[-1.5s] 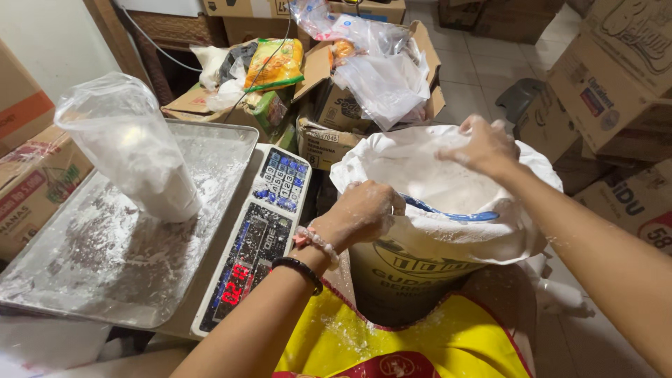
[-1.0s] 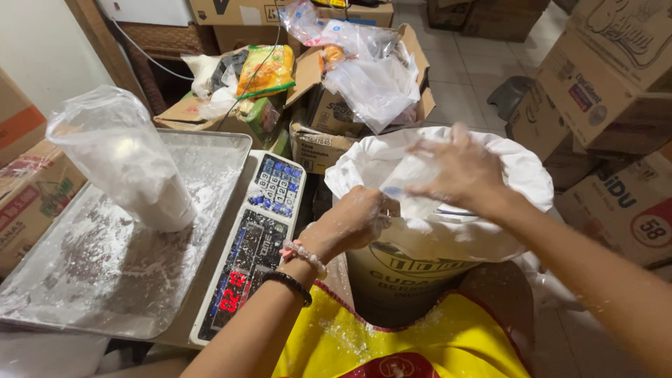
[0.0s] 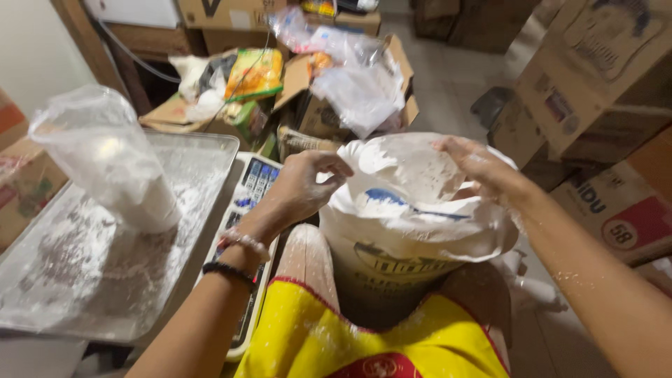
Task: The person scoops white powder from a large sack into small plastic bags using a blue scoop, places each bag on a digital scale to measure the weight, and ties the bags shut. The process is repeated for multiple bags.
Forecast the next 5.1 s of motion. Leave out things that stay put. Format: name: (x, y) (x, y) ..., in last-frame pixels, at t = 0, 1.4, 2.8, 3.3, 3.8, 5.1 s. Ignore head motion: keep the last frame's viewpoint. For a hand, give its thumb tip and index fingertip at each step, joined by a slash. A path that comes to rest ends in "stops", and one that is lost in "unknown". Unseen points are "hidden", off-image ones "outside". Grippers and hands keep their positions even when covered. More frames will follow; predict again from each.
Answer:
clear plastic bag of white powder: (113, 166) (98, 186) (93, 186) (97, 188) (92, 187) (83, 188)
large translucent plastic scoop: (407, 168) (150, 96) (48, 84) (54, 77) (59, 70) (90, 101)
left hand: (341, 178)/(350, 174) (74, 184)/(51, 146) (61, 141)/(66, 137) (56, 141)/(54, 126) (41, 137)/(41, 114) outside
right hand: (446, 138)/(433, 150) (185, 51)/(201, 47) (22, 47)/outside unknown

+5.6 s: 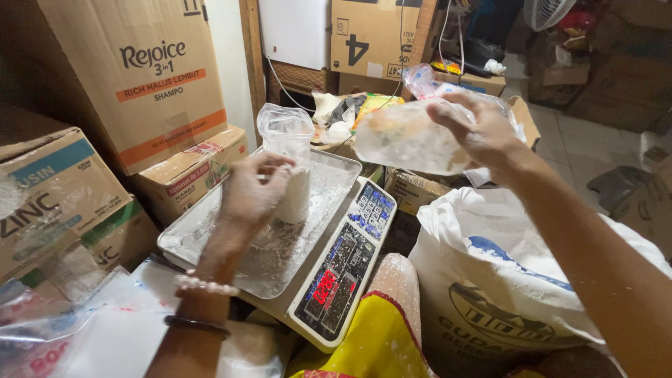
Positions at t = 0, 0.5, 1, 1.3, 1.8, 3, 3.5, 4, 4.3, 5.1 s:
blue scoop: (499, 253) (499, 253) (499, 253) (500, 249) (528, 234) (303, 120) (296, 136) (322, 122) (327, 131) (334, 138)
large translucent plastic scoop: (415, 136) (575, 213) (567, 236) (573, 241) (573, 241) (573, 241) hidden hidden hidden hidden
left hand: (286, 170)/(292, 164) (382, 215)/(389, 210) (445, 267)/(445, 265) (455, 269)/(454, 266) (431, 238)/(432, 237) (233, 133)/(257, 143) (250, 132)/(262, 136) (230, 137)/(252, 140) (233, 149)/(253, 153) (299, 196)/(305, 190)
right hand: (432, 110)/(441, 100) (542, 198)/(562, 174) (529, 264)/(517, 262) (522, 264)/(525, 269) (543, 225)/(556, 216) (319, 79)/(324, 83) (325, 109)/(326, 117) (361, 119)/(365, 111) (364, 127)/(363, 123) (377, 135)/(377, 135)

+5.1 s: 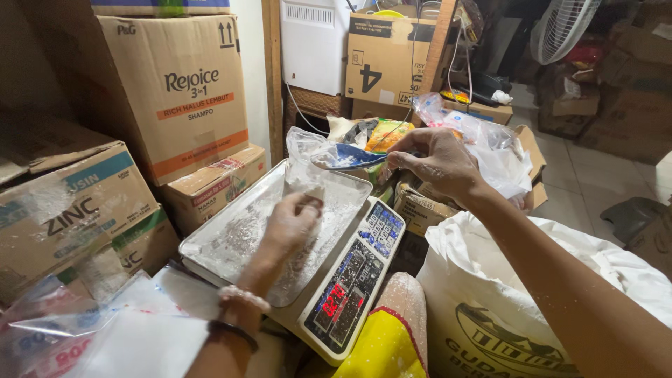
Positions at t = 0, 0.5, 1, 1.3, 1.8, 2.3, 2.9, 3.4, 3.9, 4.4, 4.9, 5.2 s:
blue scoop: (352, 159) (360, 154) (377, 154) (382, 153) (397, 141) (347, 143) (322, 156) (343, 142) (349, 139) (353, 140) (354, 145) (340, 159)
left hand: (315, 211)/(321, 206) (434, 264)/(436, 259) (446, 258)/(448, 247) (447, 259)/(449, 248) (421, 234)/(421, 228) (281, 172)/(279, 166) (281, 168)/(298, 179) (273, 160)/(277, 166) (277, 155)/(280, 152) (281, 155)/(286, 152) (281, 156)/(287, 156) (272, 148)/(290, 165)
right hand: (390, 158)/(390, 158) (400, 156)/(399, 152) (420, 158)/(418, 154) (424, 157)/(424, 154) (444, 149)/(443, 146) (370, 130)/(371, 129) (341, 148)/(338, 150) (374, 141)/(375, 138) (381, 137)/(381, 135) (388, 140)/(388, 138) (386, 144)/(387, 140) (365, 145)/(364, 147)

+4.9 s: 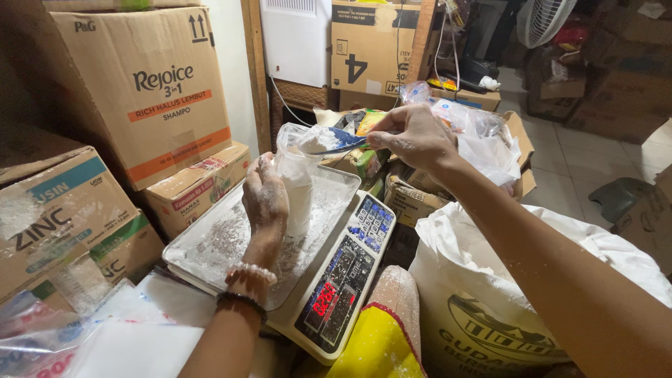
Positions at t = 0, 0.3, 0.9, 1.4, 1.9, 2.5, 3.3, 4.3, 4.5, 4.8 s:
blue scoop: (338, 143) (325, 158) (313, 168) (322, 153) (331, 143) (333, 139) (389, 164) (514, 235) (507, 237) (488, 220)
left hand: (263, 158)/(270, 156) (254, 149)/(275, 165) (262, 158)/(278, 174) (258, 157)/(276, 164) (238, 161)/(260, 166) (246, 153)/(270, 155) (322, 163)/(345, 169) (428, 189)/(433, 196) (416, 190)/(421, 198) (388, 182)/(400, 193)
right hand: (371, 139)/(371, 135) (349, 141)/(349, 144) (325, 164)/(328, 162) (348, 150)/(350, 151) (366, 144)/(368, 144) (373, 141)/(372, 140) (434, 171)/(431, 170) (545, 253)/(544, 252) (537, 254)/(536, 245) (523, 235)/(521, 223)

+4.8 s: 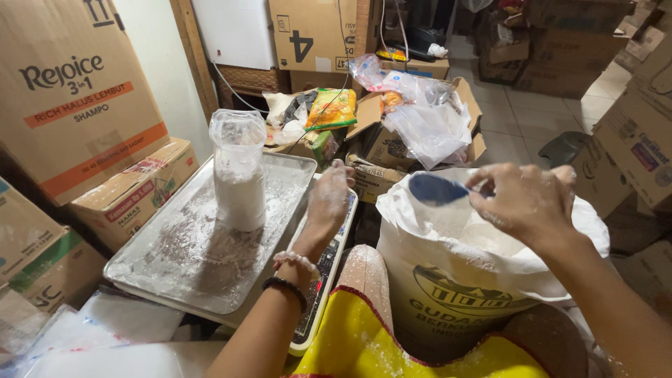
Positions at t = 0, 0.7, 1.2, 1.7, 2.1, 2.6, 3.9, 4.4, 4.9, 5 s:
clear plastic bag of white powder: (239, 171) (239, 171) (239, 171) (232, 173) (233, 173) (230, 173) (225, 163) (226, 162) (232, 156) (232, 156)
blue scoop: (441, 190) (233, 120) (203, 132) (197, 132) (215, 126) (227, 115) (235, 105) (235, 104) (261, 110) (268, 112)
left hand: (337, 164)/(353, 173) (224, 164)/(238, 174) (182, 156)/(194, 160) (194, 185)/(200, 158) (198, 182)/(198, 155) (193, 173)/(192, 146) (191, 156)/(189, 123) (191, 153)/(190, 117) (207, 123)/(202, 101) (215, 121)/(211, 101)
right hand: (474, 201)/(472, 190) (272, 91)/(272, 85) (234, 123)/(239, 111) (225, 125)/(231, 115) (251, 113)/(255, 101) (272, 95)/(279, 88) (289, 90)/(295, 85) (291, 89)/(296, 88) (321, 98)/(321, 96) (326, 104)/(328, 99)

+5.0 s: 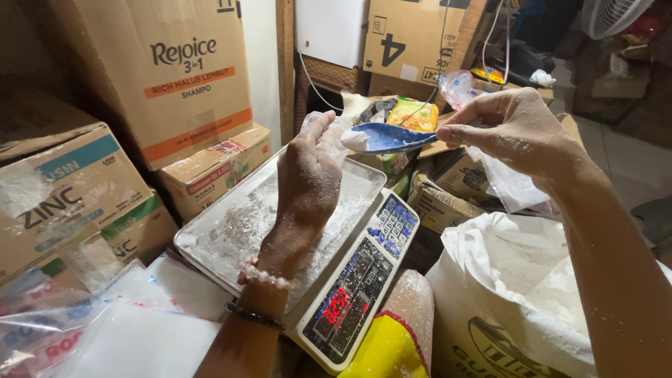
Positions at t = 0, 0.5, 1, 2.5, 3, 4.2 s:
clear plastic bag of white powder: (332, 158) (332, 158) (332, 158) (332, 158) (332, 158) (305, 156)
blue scoop: (388, 139) (434, 167) (499, 208) (505, 266) (536, 245) (536, 245)
left hand: (329, 134)/(328, 112) (363, 172)/(378, 137) (424, 210)/(441, 173) (470, 260)/(471, 254) (356, 206)/(363, 205) (261, 113)/(263, 114)
right hand: (445, 137)/(445, 131) (490, 173)/(490, 169) (558, 224)/(561, 224) (508, 254)/(503, 246) (380, 195)/(373, 193) (342, 113)/(336, 108)

